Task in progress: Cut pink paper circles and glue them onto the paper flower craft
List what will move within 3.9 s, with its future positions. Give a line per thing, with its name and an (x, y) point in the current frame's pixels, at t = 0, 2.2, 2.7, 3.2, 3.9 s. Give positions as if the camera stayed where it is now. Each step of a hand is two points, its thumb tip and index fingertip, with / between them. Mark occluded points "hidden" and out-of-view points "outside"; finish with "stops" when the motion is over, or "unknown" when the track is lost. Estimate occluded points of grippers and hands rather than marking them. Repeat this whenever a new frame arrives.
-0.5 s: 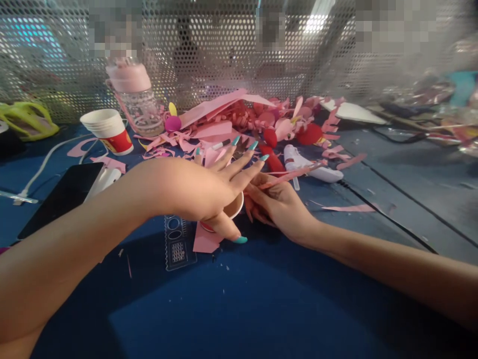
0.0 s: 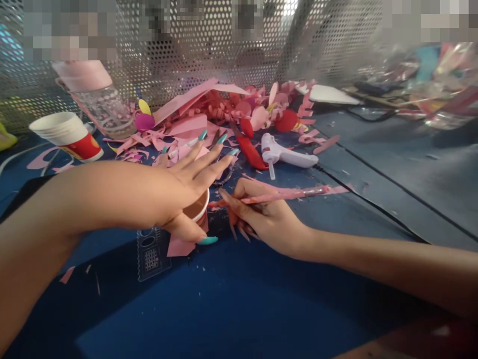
red and white paper cup: (194, 214) hidden hidden (166, 218) (124, 163)
pink pen: (276, 196) (94, 287) (108, 316) (182, 297) (231, 183)
right hand: (223, 197)/(242, 209) (133, 248)/(130, 241) (126, 266)/(125, 264) (139, 283)/(159, 287) (228, 170)/(216, 164)

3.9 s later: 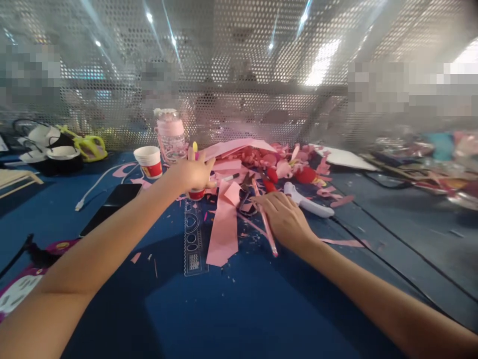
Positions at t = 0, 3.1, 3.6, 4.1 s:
pink pen: (264, 217) (320, 236) stops
pink paper piece with traced circle: (224, 225) (234, 156) (239, 151) (244, 145)
left hand: (213, 183)/(215, 158) (234, 143)/(232, 132) unknown
right hand: (263, 208)/(253, 202) (258, 202)/(257, 203) (277, 177)/(264, 178) unknown

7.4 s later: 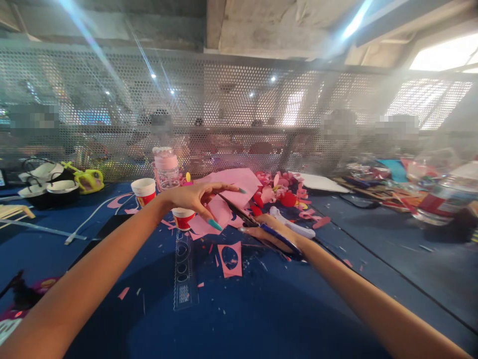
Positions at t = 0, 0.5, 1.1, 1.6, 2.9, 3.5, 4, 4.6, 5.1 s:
pink paper piece with traced circle: (221, 204) (218, 209) (220, 183) (237, 183) (241, 209) (242, 197) stops
blue-handled scissors: (258, 224) (259, 227) (267, 214) (284, 209) (291, 217) (277, 230) (279, 233) stops
left hand: (215, 223)/(240, 194) (213, 226)/(243, 194) (223, 193)/(225, 165) (235, 193)/(244, 181) (240, 211)/(231, 201) (236, 231)/(234, 202) (240, 234)/(242, 205) (237, 232)/(238, 205) (237, 231)/(240, 205)
right hand: (241, 231)/(259, 236) (241, 232)/(265, 236) (253, 207)/(264, 225) (268, 202)/(263, 210) (278, 207)/(267, 217) (258, 228)/(261, 235) (259, 230)/(269, 244) stops

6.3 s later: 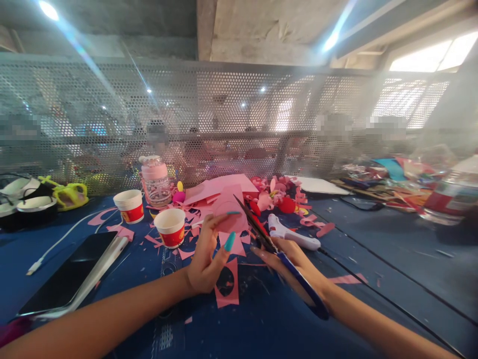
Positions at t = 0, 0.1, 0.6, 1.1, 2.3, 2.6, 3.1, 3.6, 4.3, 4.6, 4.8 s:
pink paper piece with traced circle: (231, 210) (231, 211) (238, 214) (237, 216) (238, 214) (238, 215) (239, 217) (239, 216) (238, 213) (241, 210) (240, 209)
blue-handled scissors: (275, 250) (276, 250) (280, 256) (279, 259) (280, 259) (279, 259) (279, 258) stops

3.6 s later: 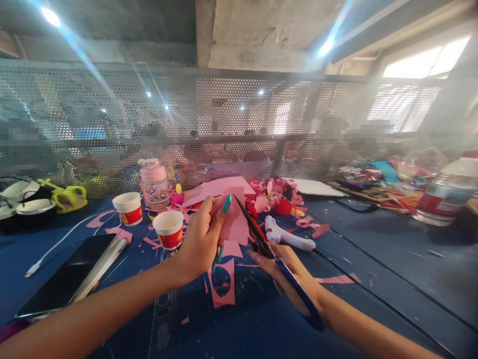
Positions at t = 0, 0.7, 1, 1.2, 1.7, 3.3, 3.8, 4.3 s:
left hand: (228, 205)/(227, 209) (224, 201)/(224, 212) (233, 213)/(233, 228) (233, 212)/(229, 231) (235, 212)/(230, 232) (234, 210)/(229, 229) (235, 211)/(229, 230) (235, 210)/(232, 228)
right hand: (251, 252)/(256, 266) (250, 251)/(262, 267) (252, 250)/(259, 264) (253, 249)/(258, 266) (252, 246)/(268, 267) (254, 243)/(261, 262) (254, 245)/(259, 257) unknown

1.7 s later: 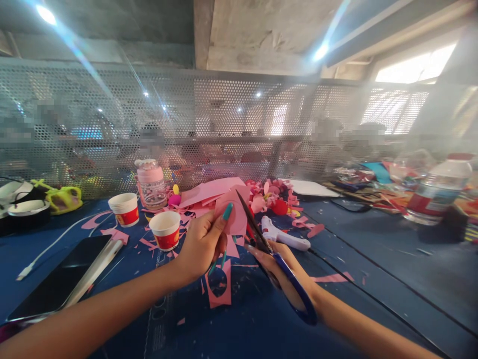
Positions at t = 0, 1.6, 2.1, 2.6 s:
right hand: (248, 245)/(263, 266) (250, 243)/(256, 262) (250, 245)/(255, 256) unknown

